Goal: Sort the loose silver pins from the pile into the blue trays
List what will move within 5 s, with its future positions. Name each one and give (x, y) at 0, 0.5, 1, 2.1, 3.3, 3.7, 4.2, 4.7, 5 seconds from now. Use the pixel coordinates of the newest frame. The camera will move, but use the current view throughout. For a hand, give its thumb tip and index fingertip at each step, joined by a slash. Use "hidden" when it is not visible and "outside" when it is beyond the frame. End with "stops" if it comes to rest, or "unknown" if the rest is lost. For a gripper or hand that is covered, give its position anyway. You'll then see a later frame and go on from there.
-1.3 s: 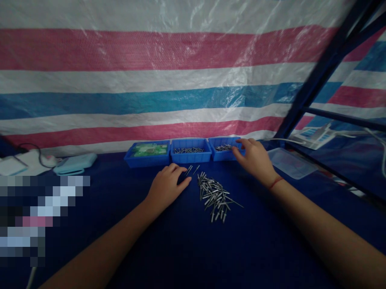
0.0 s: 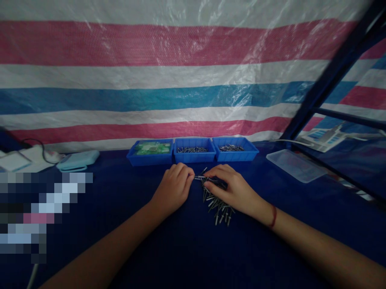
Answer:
silver pin: (198, 177) (203, 178) (204, 181) (208, 179) hidden hidden hidden hidden hidden
left hand: (192, 176)/(193, 178) (201, 180)/(202, 177) (201, 179)/(205, 180) (202, 179)/(205, 183) (203, 182)/(203, 181) (204, 183)/(206, 184) stops
right hand: (206, 183)/(203, 181) (208, 182)/(204, 187) (205, 186)/(201, 190) (213, 181)/(214, 186) (209, 185)/(204, 185) (207, 185)/(198, 187) (206, 186)/(203, 192) (210, 182)/(205, 183) (214, 179)/(211, 177)

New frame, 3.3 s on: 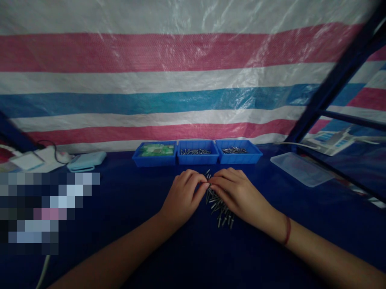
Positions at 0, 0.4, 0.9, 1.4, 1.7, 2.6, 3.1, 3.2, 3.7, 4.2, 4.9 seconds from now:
silver pin: (208, 183) (209, 183) (209, 183) (209, 181) (213, 181) (240, 148) hidden hidden hidden hidden hidden
left hand: (206, 185)/(207, 184) (207, 185)/(209, 187) (207, 185)/(210, 186) (206, 184)/(211, 184) (207, 184)/(210, 185) (199, 189)/(208, 192) (208, 192)/(211, 190) (207, 192)/(209, 191) (205, 183)/(207, 186) (207, 186)/(209, 187) (207, 186)/(211, 186)
right hand: (212, 187)/(207, 188) (210, 187)/(201, 189) (209, 188)/(206, 194) (213, 185)/(209, 185) (217, 182)/(215, 179) (244, 148)/(245, 146) (223, 174)/(218, 173) (223, 175)/(218, 175) (216, 190)/(210, 190) (211, 190)/(207, 196) (212, 189)/(210, 192)

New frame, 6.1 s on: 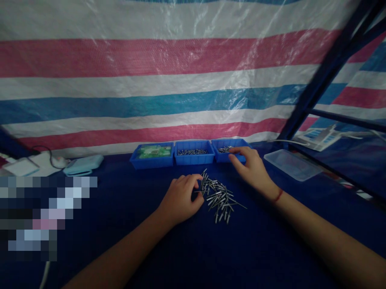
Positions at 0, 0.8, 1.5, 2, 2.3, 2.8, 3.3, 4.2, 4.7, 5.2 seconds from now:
left hand: (198, 193)/(202, 182) (203, 192)/(203, 191) (203, 188)/(202, 191) (201, 184)/(202, 187) (201, 186)/(203, 186) (208, 195)/(204, 198) (201, 186)/(204, 186) unknown
right hand: (230, 155)/(228, 153) (222, 166)/(218, 165) (219, 170)/(214, 170) (208, 187)/(205, 186) (208, 185)/(205, 184) (209, 190)/(206, 191) (210, 185)/(206, 186) (233, 151)/(232, 144) (223, 166)/(219, 165) (221, 181)/(222, 184)

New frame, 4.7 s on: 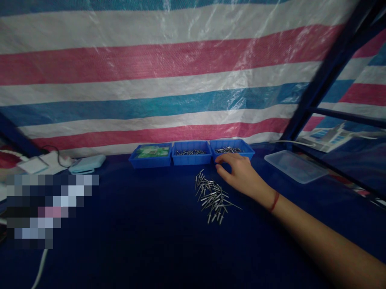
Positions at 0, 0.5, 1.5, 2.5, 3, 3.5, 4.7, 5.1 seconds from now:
silver pin: hidden hidden (200, 181) (200, 177) (198, 179) (231, 147) hidden hidden
right hand: (217, 166)/(214, 165) (216, 181)/(218, 185) (203, 182)/(201, 184) (203, 179)/(201, 178) (201, 179)/(199, 182) (233, 149)/(232, 148) (203, 179)/(200, 177) (204, 179)/(202, 179)

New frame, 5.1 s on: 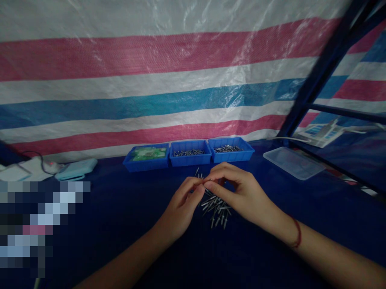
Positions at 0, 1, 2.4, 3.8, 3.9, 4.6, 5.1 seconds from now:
silver pin: (203, 183) (230, 142) hidden hidden hidden hidden hidden
silver pin: hidden hidden (199, 183) (205, 184) (214, 168) hidden hidden
left hand: (203, 184)/(210, 188) (203, 187)/(205, 177) (202, 188)/(203, 183) (200, 185)/(204, 184) (197, 183)/(199, 174) (195, 187)/(196, 189) (199, 185)/(199, 181)
right hand: (207, 183)/(205, 183) (233, 145)/(232, 145) (208, 184)/(205, 185) (213, 182)/(217, 187) (223, 165)/(223, 170) (213, 175)/(211, 175) (205, 179)/(205, 185)

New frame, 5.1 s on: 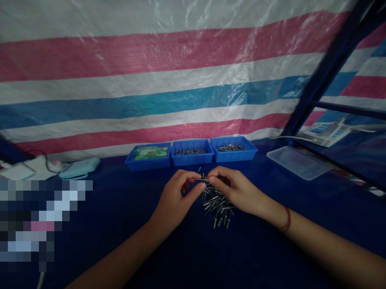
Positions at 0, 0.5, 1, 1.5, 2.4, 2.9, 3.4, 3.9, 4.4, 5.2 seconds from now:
silver pin: hidden hidden hidden hidden hidden (208, 199) (204, 186) (207, 182) (203, 186) (233, 146)
left hand: (202, 184)/(201, 180) (199, 181)/(200, 181) (200, 182)/(203, 180) (202, 183)/(204, 183) (208, 202)/(207, 198) (207, 199)/(205, 201) (202, 181)/(207, 191) (207, 185)/(210, 187) (205, 187)/(205, 185) (205, 201)/(205, 199)
right hand: (208, 178)/(208, 184) (204, 185)/(204, 191) (204, 186)/(204, 188) (209, 180)/(214, 183) (222, 164)/(220, 165) (217, 173)/(214, 177) (209, 187)/(204, 183) (210, 183)/(207, 182) (207, 186)/(203, 187) (234, 151)/(234, 145)

